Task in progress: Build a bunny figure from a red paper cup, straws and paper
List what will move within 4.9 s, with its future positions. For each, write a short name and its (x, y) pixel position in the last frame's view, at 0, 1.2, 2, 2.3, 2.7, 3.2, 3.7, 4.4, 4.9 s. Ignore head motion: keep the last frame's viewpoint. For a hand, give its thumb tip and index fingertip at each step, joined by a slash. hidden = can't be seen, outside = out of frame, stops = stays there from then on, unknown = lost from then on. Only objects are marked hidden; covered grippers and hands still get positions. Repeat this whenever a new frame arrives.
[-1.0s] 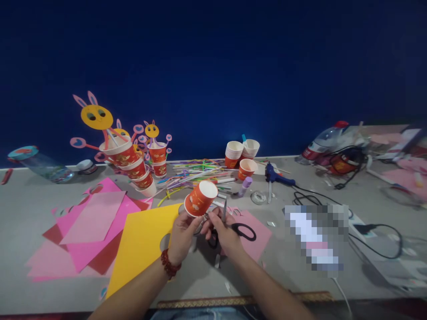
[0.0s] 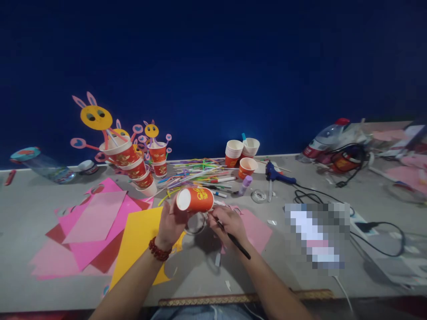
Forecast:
red paper cup: (195, 199) (192, 213) (196, 212) (194, 213) (194, 214) (194, 214) (202, 213) (201, 212) (202, 204)
black-handled scissors: (226, 233) (229, 224) (228, 235) (228, 239) (229, 233) (230, 222) (231, 229) (226, 235) (230, 225)
left hand: (166, 197)/(188, 191) (193, 220)/(196, 195) (193, 213)/(196, 193) (192, 211)/(196, 194) (192, 216)/(197, 197) (197, 222)/(195, 196) (203, 223)/(203, 208) (198, 215)/(202, 215) (193, 210)/(197, 210)
right hand: (211, 218)/(212, 226) (211, 208)/(214, 221) (210, 215)/(214, 223) (207, 217)/(213, 222) (207, 217)/(211, 227) (216, 205)/(212, 217) (208, 214)/(211, 224) (209, 218)/(208, 225) (212, 212)/(214, 221)

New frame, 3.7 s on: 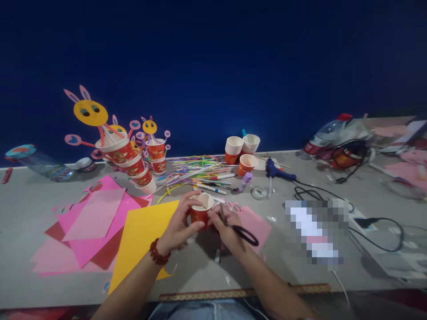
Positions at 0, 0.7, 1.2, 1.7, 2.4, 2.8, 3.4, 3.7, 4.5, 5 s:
red paper cup: (202, 211) (201, 210) (202, 201) (201, 205) (200, 204) (195, 205) (191, 206) (191, 208) stops
black-handled scissors: (231, 226) (226, 232) (230, 222) (239, 221) (234, 215) (231, 218) (231, 225) (232, 230) (232, 226) (232, 222)
left hand: (203, 220)/(203, 206) (198, 212)/(202, 212) (193, 208)/(196, 207) (187, 199)/(186, 202) (194, 210)/(196, 199) (190, 206)/(192, 202) (186, 210)/(189, 200) (186, 210)/(189, 203) (187, 211)/(190, 206) (191, 215)/(193, 208)
right hand: (208, 211)/(211, 221) (209, 216)/(209, 223) (213, 210)/(214, 218) (220, 201)/(220, 208) (216, 200)/(220, 205) (212, 204)/(217, 209) unknown

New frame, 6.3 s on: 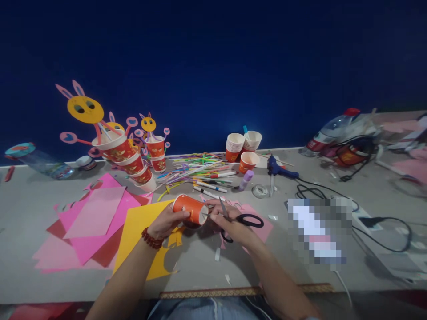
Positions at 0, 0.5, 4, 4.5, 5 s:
black-handled scissors: (231, 220) (229, 218) (227, 230) (231, 223) (230, 223)
left hand: (190, 213)/(193, 207) (190, 212)/(192, 207) (187, 204)/(191, 198) (189, 209)/(192, 206) (190, 213)/(192, 206)

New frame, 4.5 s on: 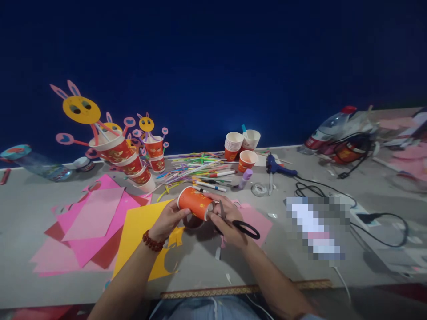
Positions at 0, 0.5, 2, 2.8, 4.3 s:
left hand: (189, 209)/(191, 205) (190, 213)/(192, 205) (190, 212)/(192, 210) (188, 210)/(191, 202) (188, 199)/(191, 200)

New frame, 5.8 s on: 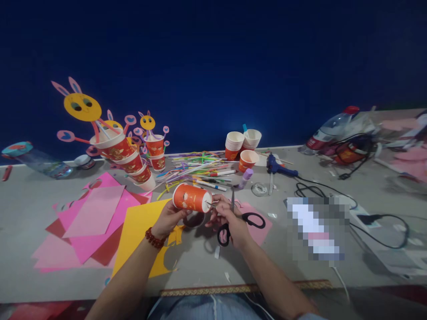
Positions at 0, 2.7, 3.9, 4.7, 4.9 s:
red paper cup: (192, 197) (192, 207) hidden (196, 215) (195, 213)
right hand: (214, 206)/(212, 208) (211, 213)/(210, 220) (219, 209)/(219, 222) (205, 216)/(214, 217) (204, 218)/(213, 216)

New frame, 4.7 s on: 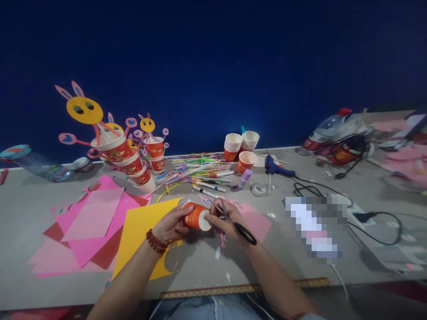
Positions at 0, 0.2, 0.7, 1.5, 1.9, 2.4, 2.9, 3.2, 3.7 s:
red paper cup: (196, 216) (195, 214) (182, 197) (177, 188) (174, 189) stops
black-handled scissors: (230, 222) (231, 221) (237, 214) (234, 221) (239, 221) (243, 222) (247, 223) stops
left hand: (195, 207)/(201, 208) (194, 205)/(199, 207) (181, 203)/(181, 198) (180, 194)/(182, 192) (178, 197)/(177, 189) (195, 230)/(199, 210) (197, 228)/(203, 210) stops
right hand: (206, 216)/(214, 217) (205, 218)/(213, 217) (215, 200)/(221, 205) (212, 206)/(216, 212) (224, 206)/(225, 212) unknown

